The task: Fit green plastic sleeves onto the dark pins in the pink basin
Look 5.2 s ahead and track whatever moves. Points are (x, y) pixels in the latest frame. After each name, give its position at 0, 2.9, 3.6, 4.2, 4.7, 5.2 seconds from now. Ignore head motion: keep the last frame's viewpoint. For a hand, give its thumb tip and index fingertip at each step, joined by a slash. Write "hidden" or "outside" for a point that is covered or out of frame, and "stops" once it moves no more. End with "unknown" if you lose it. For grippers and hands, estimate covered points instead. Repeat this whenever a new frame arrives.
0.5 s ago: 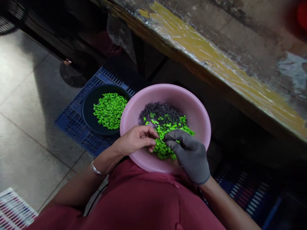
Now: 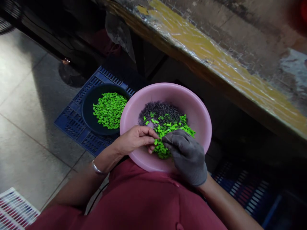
left hand: (157, 141)/(157, 140) (94, 122)/(97, 122) (151, 152)/(151, 157) (155, 152)/(156, 154) (158, 162)/(159, 162) (153, 132)/(155, 130)

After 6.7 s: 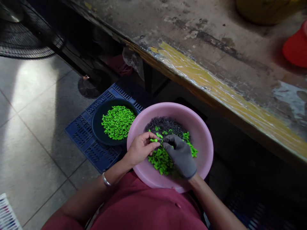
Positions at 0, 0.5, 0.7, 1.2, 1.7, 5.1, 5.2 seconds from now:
green plastic sleeve: (154, 141) (156, 140) (160, 152) (155, 140) (155, 137) hidden hidden
dark pin: (162, 143) (167, 141) (170, 147) (164, 150) (161, 140) hidden hidden
left hand: (161, 143)/(158, 141) (162, 145)/(159, 147) (164, 158)/(165, 156) (157, 142)/(164, 140) (155, 135)/(157, 133) (133, 147)/(134, 146) (113, 134)/(114, 134)
right hand: (165, 143)/(163, 142) (171, 142)/(167, 140) (174, 146)/(171, 149) (169, 153)/(163, 151) (165, 146)/(161, 145) unknown

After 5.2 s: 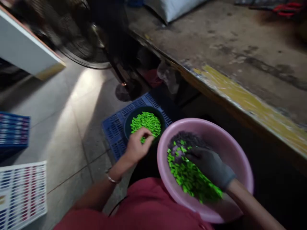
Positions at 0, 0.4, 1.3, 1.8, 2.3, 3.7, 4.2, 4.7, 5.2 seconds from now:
green plastic sleeve: hidden hidden hidden hidden hidden (220, 160) (228, 167) (225, 168) (231, 168)
left hand: (153, 138)/(153, 138) (173, 162)/(173, 163) (175, 177)/(176, 181) (179, 176)/(179, 178) (193, 181)/(195, 181) (221, 164)/(223, 162) (232, 169)/(227, 162) (228, 165)/(224, 170) (233, 168)/(230, 168)
right hand: (188, 156)/(187, 158) (177, 156)/(177, 157) (180, 154)/(179, 153) (189, 151)/(183, 146) (214, 167)/(207, 165) (235, 148)/(227, 148) (245, 175)/(236, 170) (238, 175)/(228, 170) (240, 171)/(233, 176)

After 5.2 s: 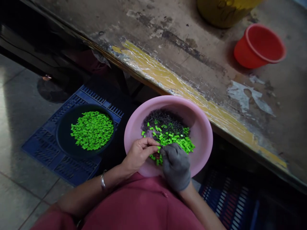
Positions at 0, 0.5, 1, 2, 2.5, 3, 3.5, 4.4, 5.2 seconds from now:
dark pin: hidden hidden hidden hidden hidden (166, 145) (163, 150) (159, 151) (158, 147)
left hand: (160, 148)/(159, 147) (156, 143)/(153, 147) (157, 146)/(154, 151) (119, 145)/(123, 139) (153, 153)/(156, 155) (161, 155)/(159, 152) (159, 150)/(161, 146) (158, 149)/(156, 148) (154, 146)/(152, 147)
right hand: (164, 148)/(162, 153) (163, 148)/(159, 145) (161, 154)/(160, 154) (153, 134)/(152, 136) (159, 140)/(156, 140) (168, 146)/(164, 144) (168, 153)/(161, 151) (162, 154)/(160, 154) (163, 152)/(156, 148)

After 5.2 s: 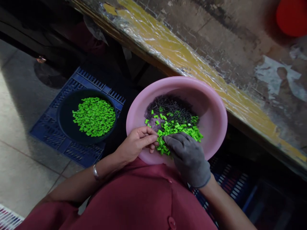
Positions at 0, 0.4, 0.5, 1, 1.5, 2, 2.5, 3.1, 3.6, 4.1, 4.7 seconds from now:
green plastic sleeve: (159, 137) (159, 139) (159, 141) (162, 144) hidden hidden hidden hidden hidden hidden hidden
dark pin: (163, 137) (161, 140) (161, 141) (164, 144) hidden hidden hidden hidden hidden hidden hidden
dark pin: hidden hidden hidden hidden hidden hidden hidden hidden (170, 132) (168, 137) (165, 137)
left hand: (158, 137)/(156, 137) (160, 139)/(157, 142) (159, 141)/(158, 141) (161, 143)/(162, 145) (155, 154)/(160, 153) (108, 124)/(104, 118) (152, 134)/(154, 135) (153, 136)/(153, 140) (156, 133)/(158, 136) (163, 133)/(162, 135) (165, 133)/(161, 138)
right hand: (169, 143)/(161, 138) (166, 144)/(163, 143) (165, 144)/(163, 144) (166, 143)/(164, 148) (156, 148)/(164, 158) (155, 124)/(155, 124) (156, 129)/(156, 129) (166, 135)/(158, 132) (171, 133)/(169, 130) (173, 139)/(168, 138) (171, 139)/(166, 141)

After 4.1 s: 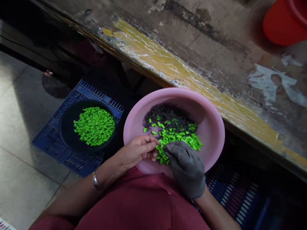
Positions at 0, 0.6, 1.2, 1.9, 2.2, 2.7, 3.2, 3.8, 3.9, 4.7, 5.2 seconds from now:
green plastic sleeve: (158, 146) (158, 148) (158, 148) (156, 149) (156, 149) (156, 162) (144, 159) hidden hidden hidden hidden
dark pin: hidden hidden hidden hidden hidden hidden hidden hidden hidden (161, 141) (164, 147)
left hand: (159, 144)/(158, 145) (160, 144)/(157, 148) (158, 148)/(158, 149) (157, 147)/(151, 151) (157, 148)/(153, 151) (155, 162)/(156, 166) (139, 162)/(142, 165) (141, 154)/(141, 155) (145, 152)/(146, 155) (153, 147)/(158, 146) (160, 150)/(159, 141)
right hand: (168, 150)/(164, 149) (167, 151)/(162, 152) (162, 149)/(162, 153) (162, 153)/(161, 153) (159, 152)/(159, 158) (157, 162)/(160, 167) (146, 157)/(148, 163) (148, 136)/(148, 136) (150, 135)/(149, 135) (166, 144)/(160, 143) (167, 147)/(163, 148)

